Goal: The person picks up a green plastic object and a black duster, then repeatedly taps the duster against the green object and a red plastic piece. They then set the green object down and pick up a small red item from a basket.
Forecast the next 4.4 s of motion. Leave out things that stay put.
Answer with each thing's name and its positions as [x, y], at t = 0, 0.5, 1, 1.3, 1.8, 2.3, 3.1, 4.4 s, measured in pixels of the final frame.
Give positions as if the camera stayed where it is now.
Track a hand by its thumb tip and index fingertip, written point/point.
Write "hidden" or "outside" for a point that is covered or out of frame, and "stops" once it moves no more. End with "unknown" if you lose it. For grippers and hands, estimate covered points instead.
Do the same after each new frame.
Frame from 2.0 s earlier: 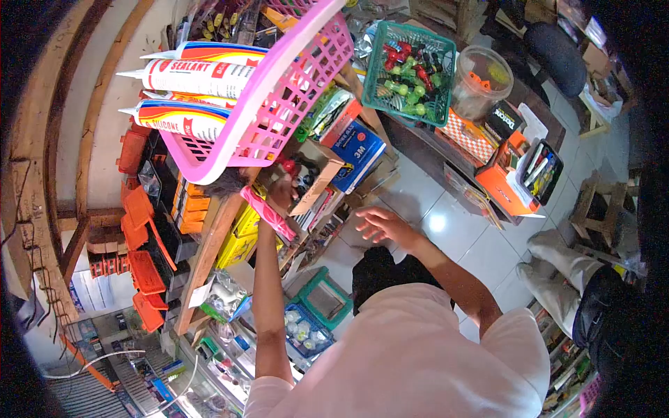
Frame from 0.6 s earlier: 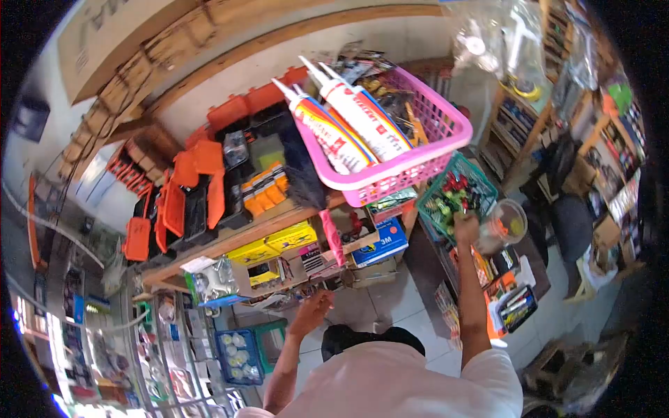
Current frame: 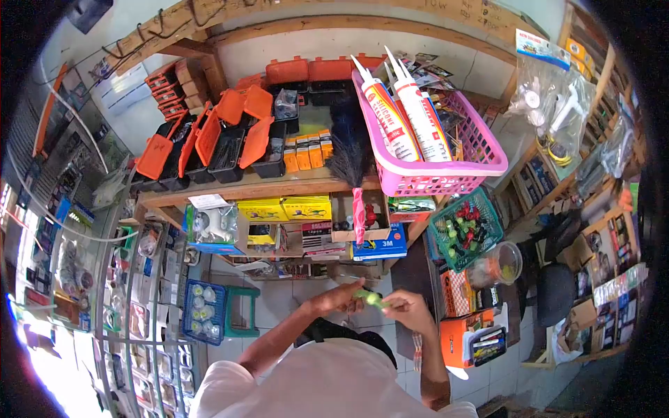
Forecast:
black feather duster with pink handle: [351, 157] [351, 157] [346, 178] [310, 240] [263, 224] [274, 230] [292, 242] [295, 254]
green plastic faucet: [370, 299] [313, 288] [217, 273] [205, 257] hidden hidden hidden [246, 238]
left hand: [362, 282]/[366, 301] [297, 296]/[303, 306] [211, 283]/[224, 290] [202, 268]/[209, 274] [271, 273]/[262, 256] [275, 273]/[280, 264] [273, 240]/[284, 232] [240, 243]/[256, 248]
right hand: [385, 312]/[384, 302] [382, 231]/[369, 234] [354, 224]/[348, 229] [325, 321]/[326, 315] [317, 297]/[318, 298] [325, 300]/[323, 292] [338, 303]/[342, 297] [345, 314]/[341, 299]

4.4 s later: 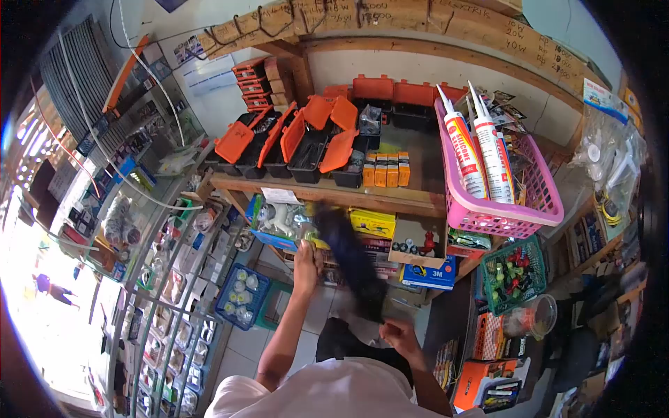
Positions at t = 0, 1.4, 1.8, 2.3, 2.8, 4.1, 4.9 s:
black feather duster with pink handle: [352, 263] [360, 264] [379, 250] [385, 248] [364, 254] [348, 261] [351, 252]
green plastic faucet: [313, 237] hidden [340, 242] [349, 243] [358, 267] hidden hidden
left hand: [305, 241]/[319, 249] [338, 260]/[335, 274] [343, 257]/[338, 273] [352, 258]/[347, 273] [337, 256]/[349, 261] [316, 252]/[309, 240] [328, 257]/[332, 249]
right hand: [384, 330]/[384, 315] [420, 314]/[419, 308] [423, 312]/[428, 317] [425, 315]/[426, 315] [410, 323]/[409, 311] [400, 315]/[401, 301] [381, 315]/[384, 301]

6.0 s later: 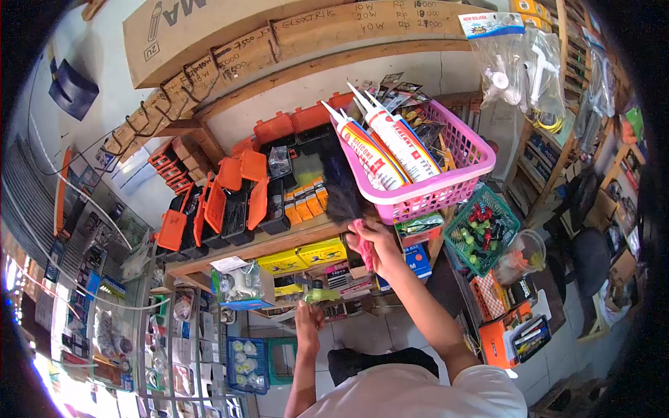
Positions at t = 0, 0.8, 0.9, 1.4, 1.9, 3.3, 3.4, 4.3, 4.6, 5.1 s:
black feather duster with pink handle: [343, 196] [341, 209] [341, 209] [341, 209] [341, 209] [341, 209] [341, 209] [343, 195] [348, 219] [346, 298]
green plastic faucet: [320, 296] [360, 291] [352, 286] hidden hidden hidden hidden hidden hidden hidden
green plastic faucet: hidden hidden hidden hidden hidden [398, 310] [394, 310] [345, 312] [347, 308] [308, 299]
left hand: [299, 302]/[312, 314] [343, 287]/[346, 302] [344, 274]/[347, 287] [355, 231]/[360, 237] [375, 225]/[379, 234] [385, 309]/[390, 321] [378, 308]/[382, 324] [325, 319]/[337, 333] [327, 314]/[345, 325] [301, 307]/[318, 311]
right hand: [360, 227]/[361, 222] [376, 304]/[367, 304] [384, 300]/[373, 301] [406, 301]/[397, 303] [432, 298]/[424, 299] [404, 315]/[411, 306] [401, 313]/[408, 305] [374, 225]/[354, 233] [370, 257]/[364, 257] [389, 333]/[400, 339]

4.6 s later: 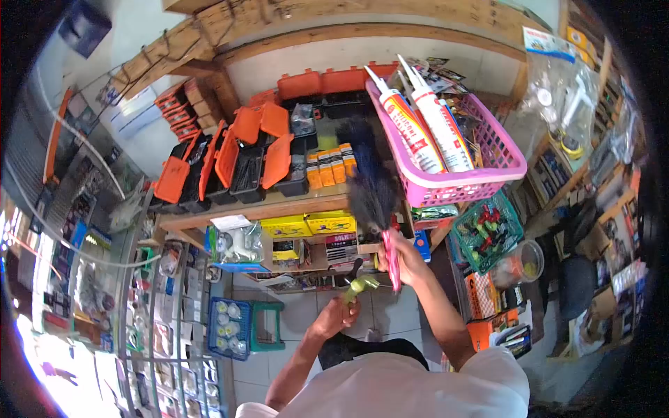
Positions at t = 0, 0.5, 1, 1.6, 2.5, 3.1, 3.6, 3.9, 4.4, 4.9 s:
black feather duster with pink handle: [373, 193] [355, 275] [346, 294] [358, 281] [364, 267] [347, 287] [356, 262] [353, 280] [366, 270] [358, 285]
green plastic faucet: [356, 286] [317, 272] [318, 276] [319, 280] [363, 295] hidden hidden hidden [337, 282] [335, 290]
left hand: [335, 290]/[352, 303] [308, 279]/[326, 286] [308, 282]/[326, 279] [307, 283]/[315, 275] [364, 309]/[355, 298] [330, 305]/[334, 290] [354, 316]/[350, 303] [315, 286]/[332, 281] [320, 283]/[335, 286] [325, 287]/[338, 290]
right hand: [393, 238]/[385, 236] [395, 317]/[404, 324] [397, 324]/[409, 329] [400, 321]/[412, 327] [403, 314]/[413, 324] [395, 322]/[400, 325] [395, 312]/[403, 319] [399, 318]/[409, 325] [404, 315]/[413, 324] [402, 324]/[411, 331]

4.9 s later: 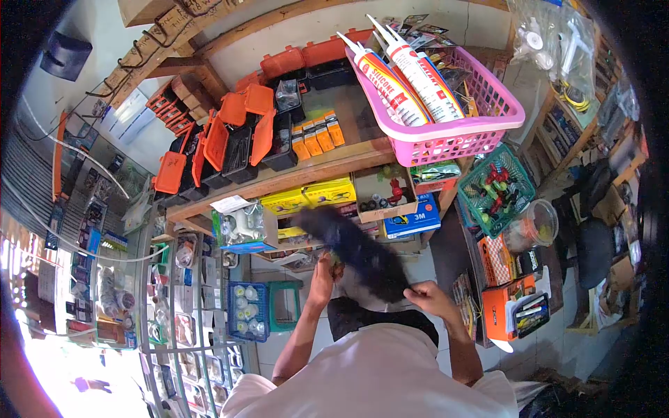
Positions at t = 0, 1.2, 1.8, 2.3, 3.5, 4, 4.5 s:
black feather duster with pink handle: [358, 254] [353, 248] [345, 261] [347, 274] [382, 240] [383, 256] [354, 229]
green plastic faucet: [334, 260] hidden hidden hidden [321, 237] [336, 234] hidden
left hand: [324, 258]/[338, 261] [322, 258]/[319, 253] [325, 260]/[318, 249] [325, 262]/[317, 253] [322, 257]/[315, 250] [333, 253]/[328, 247] [362, 267]/[351, 261]
right hand: [405, 293]/[416, 301] [404, 292]/[413, 300] [403, 292]/[418, 300] [404, 297]/[416, 305] [422, 281]/[434, 295] [425, 284]/[438, 293] [417, 254]/[433, 269]

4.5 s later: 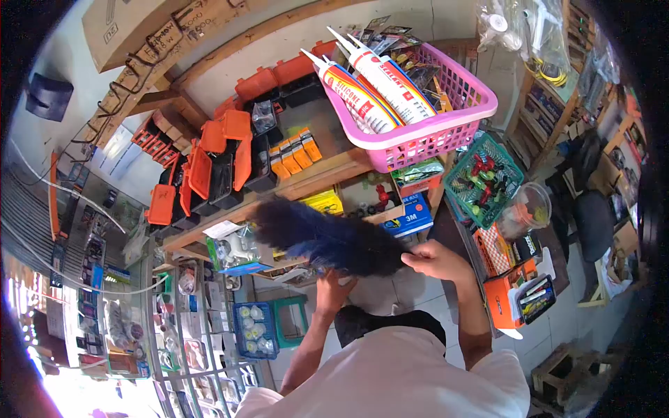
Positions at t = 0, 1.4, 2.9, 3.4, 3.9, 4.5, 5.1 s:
black feather duster with pink handle: [337, 241] [341, 155] [341, 155] [341, 155] [341, 155] [343, 199] [362, 251]
green plastic faucet: hidden hidden [482, 204] [418, 260] [369, 266] [324, 259] [339, 255]
left hand: [354, 277]/[343, 271] [349, 192]/[336, 196] [377, 252]/[376, 246] [406, 261]/[407, 255] [350, 262]/[361, 268] [308, 263]/[322, 264] [320, 253]/[333, 257]
right hand: [403, 258]/[422, 270] [440, 258]/[435, 255] [479, 208]/[488, 199] [422, 269]/[433, 254] [375, 194]/[365, 200] [399, 257]/[398, 261] [419, 291]/[419, 299]

